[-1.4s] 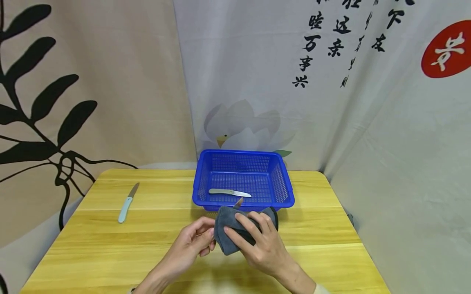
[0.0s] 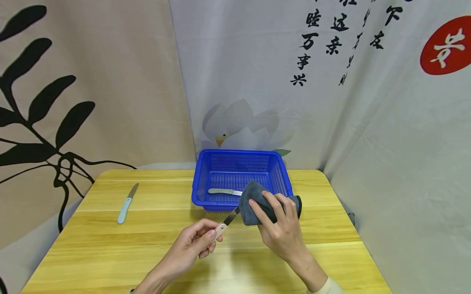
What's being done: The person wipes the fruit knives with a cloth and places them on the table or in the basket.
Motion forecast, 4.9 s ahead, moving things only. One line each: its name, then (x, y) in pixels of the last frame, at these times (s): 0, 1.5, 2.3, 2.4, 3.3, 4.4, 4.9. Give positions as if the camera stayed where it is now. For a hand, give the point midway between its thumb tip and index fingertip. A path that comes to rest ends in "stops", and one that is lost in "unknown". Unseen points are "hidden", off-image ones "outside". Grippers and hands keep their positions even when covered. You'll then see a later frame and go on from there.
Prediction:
dark gray cloth: (265, 204) (252, 214) (264, 204) (268, 202) (243, 222) (260, 207) (259, 212)
pink-handled fruit knife: (224, 224) (221, 224) (224, 224) (224, 223) (215, 234) (223, 228) (220, 224)
right hand: (249, 208) (236, 219) (248, 207) (251, 204) (228, 227) (244, 211) (242, 217)

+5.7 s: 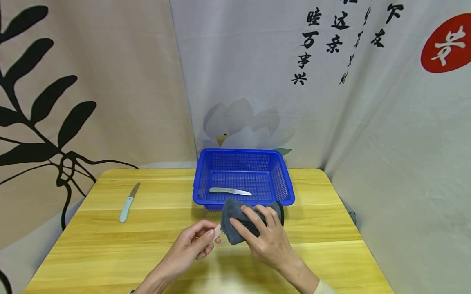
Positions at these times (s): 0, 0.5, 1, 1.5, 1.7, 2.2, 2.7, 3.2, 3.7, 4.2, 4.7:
dark gray cloth: (247, 220) (256, 212) (260, 209) (265, 205) (268, 204) (272, 208) (279, 211) (285, 215) stops
pink-handled fruit knife: (219, 230) (223, 228) (224, 229) (222, 230) (220, 230) (215, 232) (210, 231) (213, 213) (218, 194) (225, 175) (234, 198)
left hand: (214, 230) (214, 232) (215, 234) (213, 234) (212, 235) (206, 236) (202, 235) (202, 219) (209, 198) (215, 180) (216, 171)
right hand: (233, 224) (240, 217) (245, 214) (250, 209) (253, 208) (262, 211) (270, 215) (276, 219) (279, 221) stops

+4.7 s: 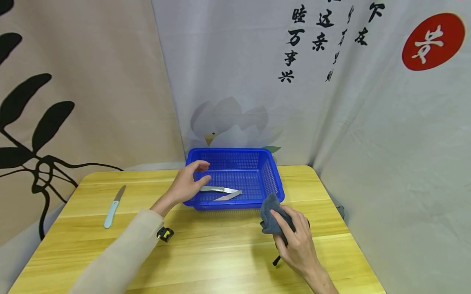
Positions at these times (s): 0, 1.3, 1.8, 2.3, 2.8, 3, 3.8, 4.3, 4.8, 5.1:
dark gray cloth: (277, 216) (262, 217) (249, 219) (239, 223) (238, 226) (239, 226) (239, 226) (239, 226) (246, 219) (247, 215)
light blue-handled fruit knife: (115, 206) (115, 206) (115, 206) (115, 206) (105, 202) (107, 201) (111, 201) (117, 200) (121, 188) (140, 191)
left hand: (205, 171) (164, 191) (129, 199) (110, 202) (108, 205) (109, 206) (110, 206) (116, 207) (128, 200) (149, 201)
right hand: (270, 219) (254, 220) (242, 222) (232, 226) (230, 228) (230, 229) (232, 229) (232, 229) (237, 222) (239, 218)

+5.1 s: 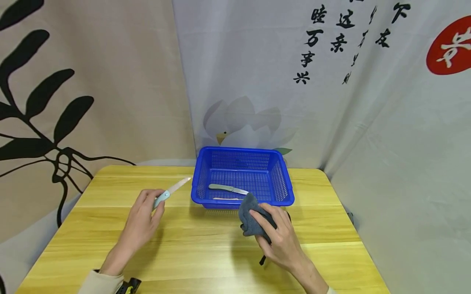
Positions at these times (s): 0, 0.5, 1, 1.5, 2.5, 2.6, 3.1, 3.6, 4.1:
dark gray cloth: (257, 216) (256, 210) (254, 208) (244, 216) (258, 211) (261, 210) (245, 216) (246, 216) (253, 212)
light blue-handled fruit knife: (168, 193) (200, 203) (216, 211) (215, 219) (223, 216) (222, 215) (217, 217) (217, 216) (221, 215)
left hand: (161, 197) (192, 206) (210, 213) (216, 215) (215, 216) stops
right hand: (249, 219) (248, 213) (241, 212) (230, 220) (243, 213) (245, 212) (229, 219) (231, 220) (238, 215)

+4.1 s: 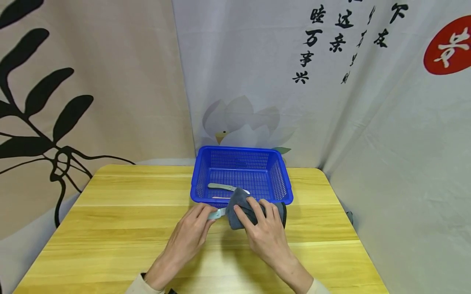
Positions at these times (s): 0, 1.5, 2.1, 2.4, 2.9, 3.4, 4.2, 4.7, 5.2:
dark gray cloth: (252, 211) (250, 212) (264, 206) (258, 207) (241, 216) (245, 214) (261, 208) (259, 208) (241, 217)
light blue-handled fruit knife: (221, 212) (220, 212) (217, 210) (214, 211) (212, 216) (216, 215) (216, 213) (213, 210) (212, 217)
left hand: (211, 215) (210, 214) (206, 214) (205, 215) (210, 216) (211, 217) (206, 216) (202, 213) (210, 217)
right hand: (237, 213) (236, 215) (248, 208) (242, 210) (226, 220) (229, 217) (246, 209) (243, 210) (225, 220)

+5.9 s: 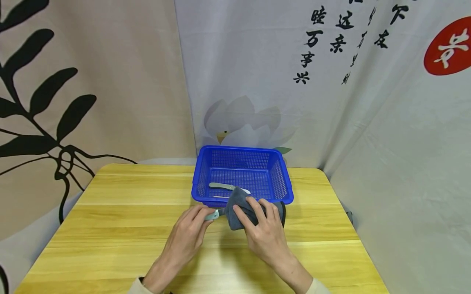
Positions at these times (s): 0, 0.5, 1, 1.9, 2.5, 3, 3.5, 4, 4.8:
dark gray cloth: (251, 211) (260, 206) (264, 203) (246, 211) (255, 209) (261, 206) (261, 205) (254, 211) (242, 223)
light blue-handled fruit knife: (218, 213) (215, 212) (211, 210) (217, 215) (217, 214) (214, 213) (214, 213) (221, 216) (216, 239)
left hand: (209, 216) (205, 214) (201, 213) (209, 218) (208, 218) (205, 216) (208, 218) (216, 221) (218, 223)
right hand: (235, 213) (244, 208) (249, 205) (231, 214) (239, 210) (246, 207) (247, 209) (240, 214) (229, 229)

